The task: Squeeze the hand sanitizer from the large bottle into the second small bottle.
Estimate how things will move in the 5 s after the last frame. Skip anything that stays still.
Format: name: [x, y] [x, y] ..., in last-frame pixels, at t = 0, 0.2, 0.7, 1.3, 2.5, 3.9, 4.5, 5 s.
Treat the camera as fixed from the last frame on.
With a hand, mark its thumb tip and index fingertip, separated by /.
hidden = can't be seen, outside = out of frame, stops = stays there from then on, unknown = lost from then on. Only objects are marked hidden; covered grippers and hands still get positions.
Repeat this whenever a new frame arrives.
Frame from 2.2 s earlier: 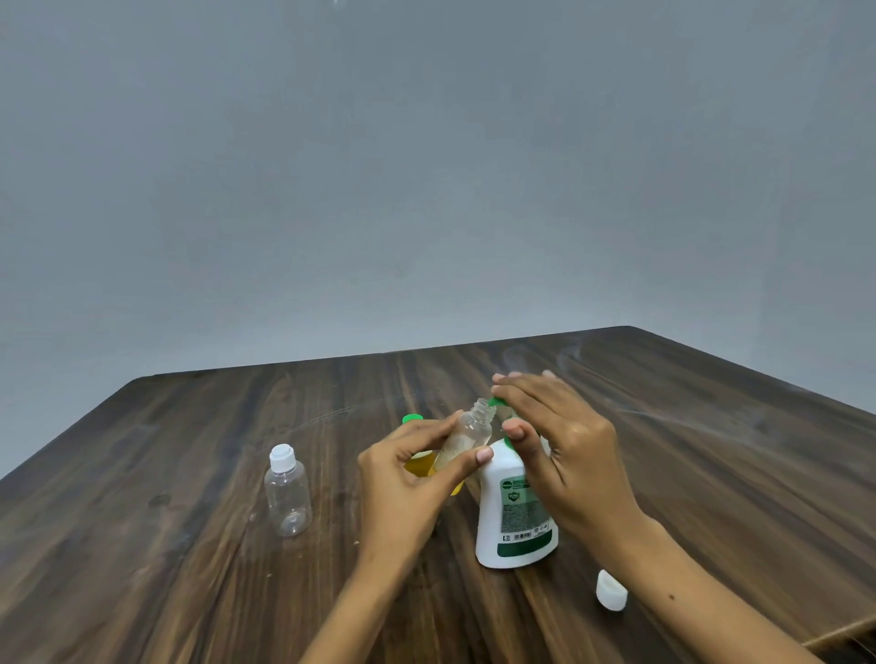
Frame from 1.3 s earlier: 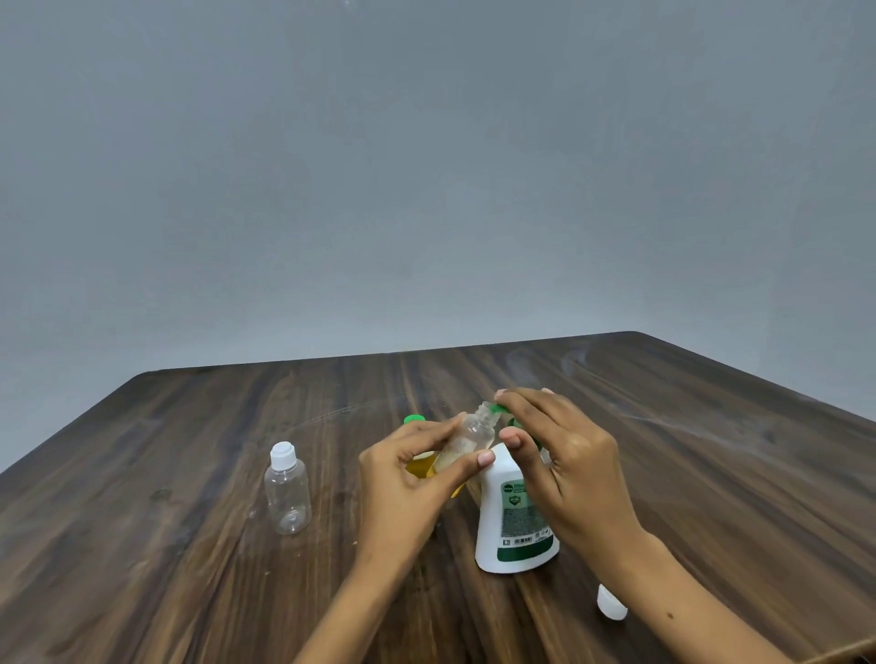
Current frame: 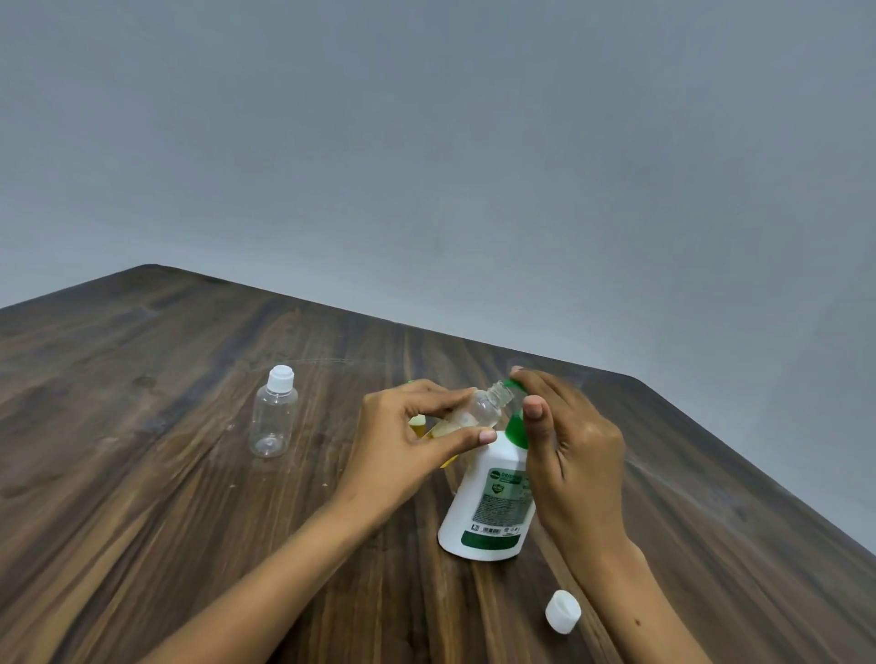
left hand: [491, 428]/[477, 388] [492, 429]/[477, 389] [492, 432]/[476, 388] [492, 433]/[477, 390] [497, 430]/[469, 406] stops

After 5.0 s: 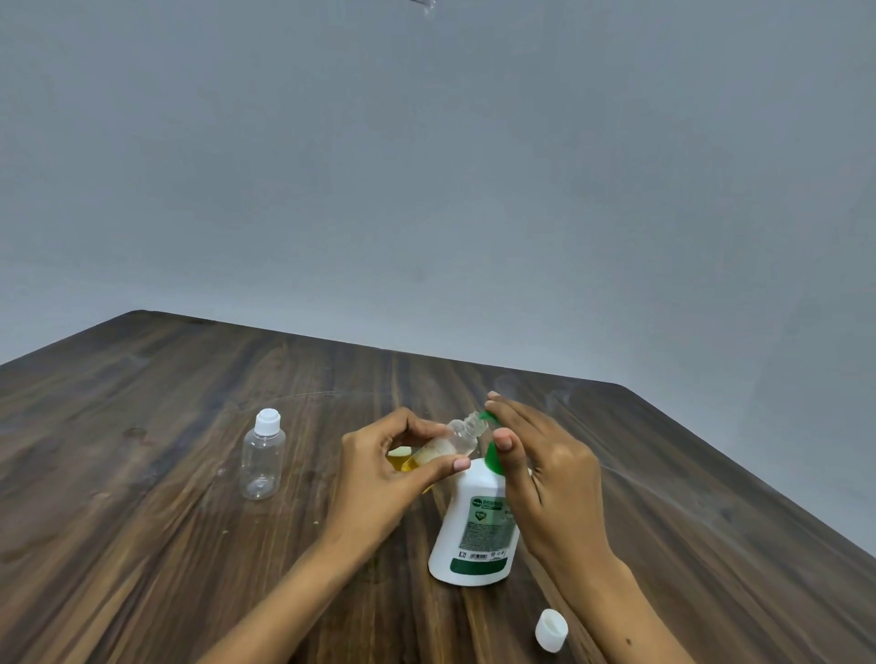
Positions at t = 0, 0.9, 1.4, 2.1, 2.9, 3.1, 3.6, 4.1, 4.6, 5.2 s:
right hand: [505, 420]/[486, 401] [507, 423]/[486, 406] [511, 418]/[488, 400] [510, 418]/[487, 402] [493, 433]/[488, 411] [496, 423]/[487, 402] [493, 434]/[488, 410] [501, 422]/[489, 400] [495, 427]/[487, 408] [505, 424]/[491, 402]

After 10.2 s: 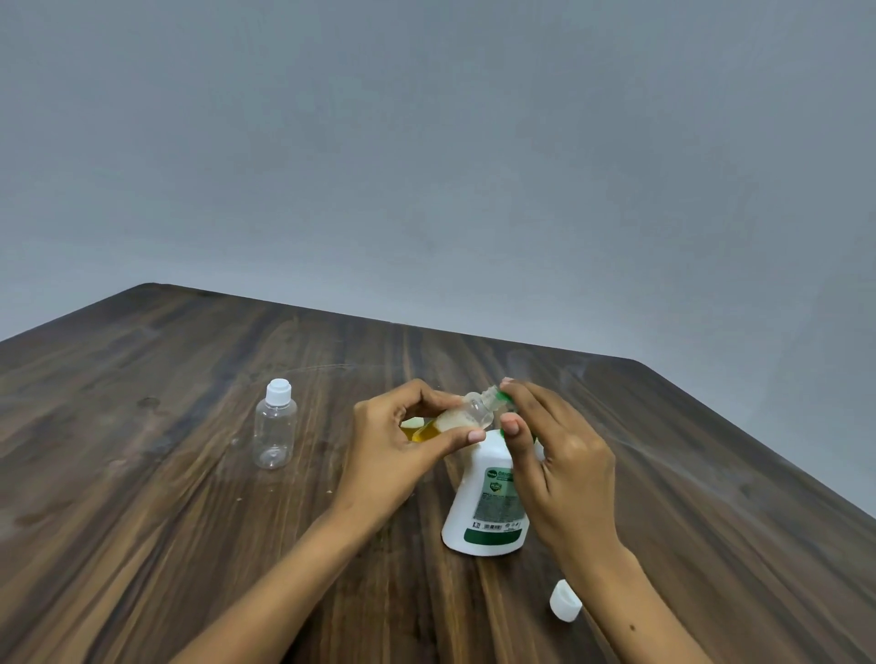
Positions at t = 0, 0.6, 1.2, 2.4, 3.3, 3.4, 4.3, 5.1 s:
right hand: [511, 403]/[502, 381] [519, 399]/[508, 373] [524, 394]/[507, 375] [529, 393]/[505, 374] [523, 393]/[505, 381] [531, 385]/[508, 373] [516, 393]/[500, 380] [507, 395]/[504, 370]

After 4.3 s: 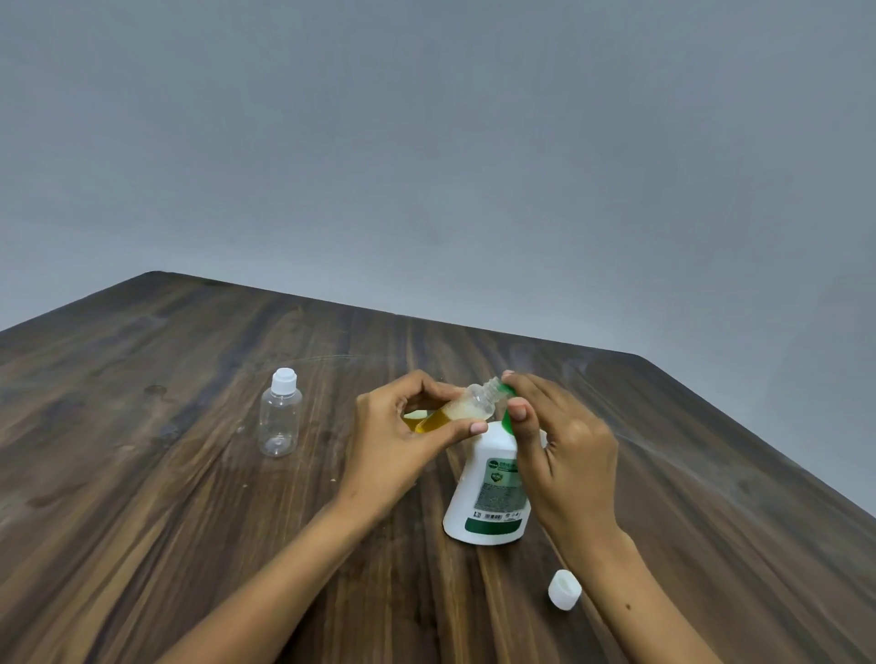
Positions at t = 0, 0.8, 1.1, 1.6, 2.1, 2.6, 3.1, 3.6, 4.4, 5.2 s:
left hand: [484, 422]/[461, 401] [489, 418]/[467, 396] [486, 424]/[465, 397] [489, 428]/[471, 393] [488, 427]/[474, 380] [487, 429]/[476, 384] [486, 429]/[474, 384] [485, 429]/[469, 393] stops
right hand: [520, 387]/[504, 374] [511, 389]/[508, 365] [518, 393]/[508, 371] [527, 387]/[513, 365] [522, 392]/[510, 374] [527, 384]/[509, 370] [521, 386]/[510, 369] [523, 388]/[506, 373] [536, 379]/[508, 366] [536, 381]/[510, 367]

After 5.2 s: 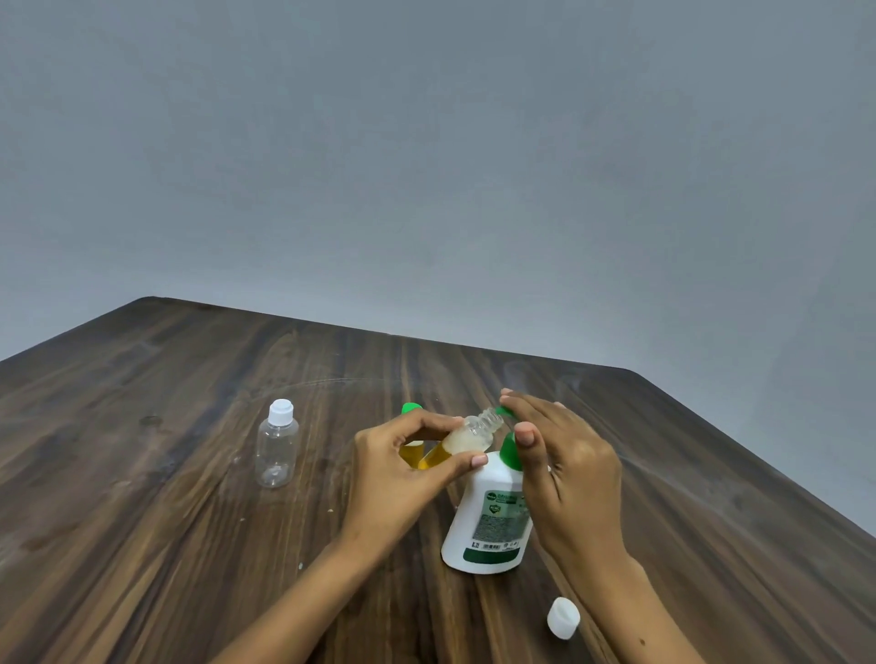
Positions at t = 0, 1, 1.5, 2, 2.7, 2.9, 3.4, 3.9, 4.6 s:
right hand: [528, 415]/[504, 396] [525, 417]/[503, 394] [513, 425]/[500, 402] [512, 423]/[503, 396] [521, 424]/[505, 398] [514, 427]/[501, 405] [524, 417]/[504, 396] [512, 424]/[500, 403] [513, 433]/[500, 405]

